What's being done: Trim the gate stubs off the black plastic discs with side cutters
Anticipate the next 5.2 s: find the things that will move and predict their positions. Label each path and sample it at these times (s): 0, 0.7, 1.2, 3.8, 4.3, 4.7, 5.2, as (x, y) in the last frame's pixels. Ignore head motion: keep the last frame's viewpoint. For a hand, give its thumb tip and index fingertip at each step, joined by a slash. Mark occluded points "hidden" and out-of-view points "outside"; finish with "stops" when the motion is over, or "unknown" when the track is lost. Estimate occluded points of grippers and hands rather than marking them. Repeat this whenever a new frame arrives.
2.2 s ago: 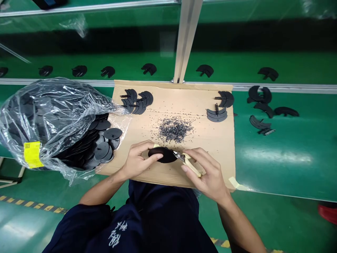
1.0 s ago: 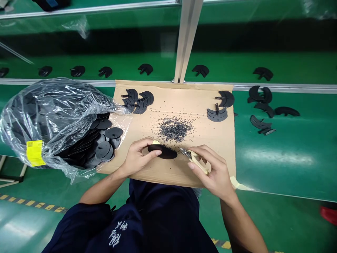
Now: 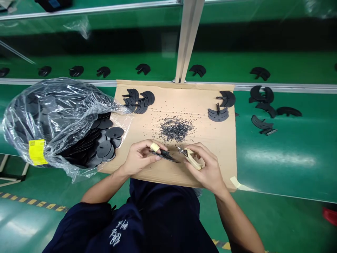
side cutters with cream handles: (190, 157) (184, 162) (198, 153) hidden hidden hidden (185, 160)
black plastic disc: (164, 155) (166, 160) (171, 159) (138, 64) stops
notched black plastic disc: (143, 69) (143, 69) (143, 69) (111, 59) (109, 61) (106, 63) (133, 95)
left hand: (163, 157)/(159, 154) (163, 162)/(158, 157) (166, 159)/(163, 159) (117, 59)/(111, 54) unknown

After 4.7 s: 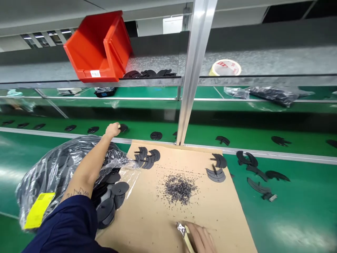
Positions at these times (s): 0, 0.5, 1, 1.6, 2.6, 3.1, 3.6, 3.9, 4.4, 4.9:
side cutters with cream handles: hidden (185, 231) (195, 222) stops
notched black plastic disc: (123, 128) (139, 155) (168, 241) (180, 224) (175, 220) (175, 220) (173, 222) stops
small round black plastic disc: hidden hidden hidden (151, 207) (166, 214) (167, 215) hidden hidden hidden hidden
left hand: (123, 129)/(121, 127) (130, 152)/(134, 153) (155, 226)/(156, 220) (147, 210)/(149, 199) (166, 213)/(161, 206) (169, 215)/(164, 206) (169, 222)/(170, 218) (170, 222)/(170, 212) (170, 222)/(172, 212) (171, 225)/(173, 214)

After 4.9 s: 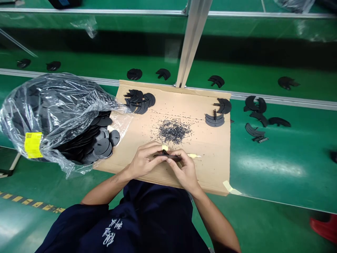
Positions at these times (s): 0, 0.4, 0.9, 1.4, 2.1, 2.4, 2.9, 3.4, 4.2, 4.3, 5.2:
notched black plastic disc: (168, 156) (168, 156) (168, 157) (167, 157) (167, 156) (167, 157) (167, 157) (168, 158) (170, 164) (169, 164) (165, 174)
left hand: (168, 157)/(171, 150) (168, 156)/(170, 150) (168, 156)/(169, 151) (167, 156)/(168, 151) (168, 156)/(169, 151) (167, 156)/(169, 152) (167, 154)/(169, 150) (170, 160)/(172, 150) (170, 165)/(177, 155) (171, 165)/(175, 158) (167, 172)/(168, 171)
right hand: (167, 156)/(169, 157) (167, 157)/(168, 156) (167, 157)/(168, 157) (166, 158)/(167, 158) (166, 157)/(167, 158) (166, 158)/(168, 162) (166, 157)/(166, 159) (169, 159)/(168, 158) (169, 163)/(171, 166) (168, 163)/(170, 166) (168, 172)/(166, 169)

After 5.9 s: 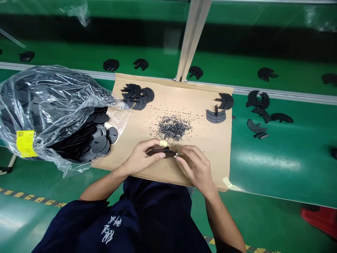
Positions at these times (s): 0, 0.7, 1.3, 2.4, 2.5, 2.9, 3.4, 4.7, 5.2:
side cutters with cream handles: (183, 156) (186, 158) (187, 157) (193, 156) (193, 156) (189, 158) (193, 163) (177, 153) (176, 153)
right hand: (177, 157)/(175, 152) (186, 165)/(180, 154) (187, 162)/(182, 148) (193, 161)/(184, 149) (193, 161)/(184, 150) (189, 163)/(179, 153) (182, 160)/(185, 159) (176, 151)/(171, 148) (175, 149)/(171, 143)

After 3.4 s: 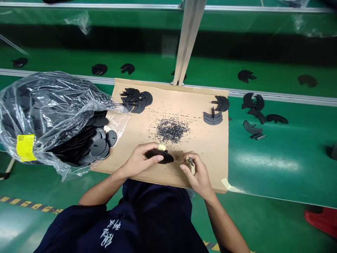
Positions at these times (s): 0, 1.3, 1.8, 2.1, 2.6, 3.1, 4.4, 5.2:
side cutters with cream handles: (191, 164) (176, 155) (175, 154) (175, 155) (183, 151) (190, 157) (175, 156) (177, 159)
notched black plastic disc: (160, 156) (154, 152) (154, 152) (155, 154) (164, 145) (164, 154) (163, 160) (163, 164)
left hand: (164, 155)/(166, 150) (162, 157)/(163, 149) (161, 157)/(162, 149) (163, 158)/(163, 151) (166, 144)/(166, 138) (158, 149)/(166, 146) (158, 156)/(167, 151) (160, 159)/(167, 155)
right hand: (181, 161)/(183, 160) (174, 153)/(169, 150) (174, 150)/(169, 145) (180, 148)/(171, 150) (172, 149)/(171, 146) (185, 153)/(177, 148) (184, 147)/(178, 154) (178, 153)/(173, 153)

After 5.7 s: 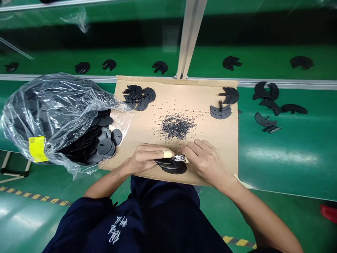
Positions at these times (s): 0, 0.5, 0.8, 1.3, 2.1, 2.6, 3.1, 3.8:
side cutters with cream handles: (183, 159) (187, 154) (196, 149) (195, 154) (193, 153) (192, 154) (187, 154) (190, 149)
notched black plastic disc: (172, 164) (171, 164) (171, 160) (171, 159) (171, 153) (171, 151) stops
left hand: (167, 159)/(175, 156) (166, 157)/(174, 156) (164, 154)/(171, 155) (166, 156)/(169, 158) (172, 155)/(177, 146) (170, 153)/(176, 144) (167, 152)/(176, 143) (161, 147)/(164, 130)
right hand: (185, 148)/(183, 154) (187, 147)/(182, 152) (183, 148)/(184, 153) (178, 155)/(185, 159) (177, 150)/(181, 154) (177, 150)/(176, 148) (175, 150)/(174, 134) (176, 147)/(183, 155)

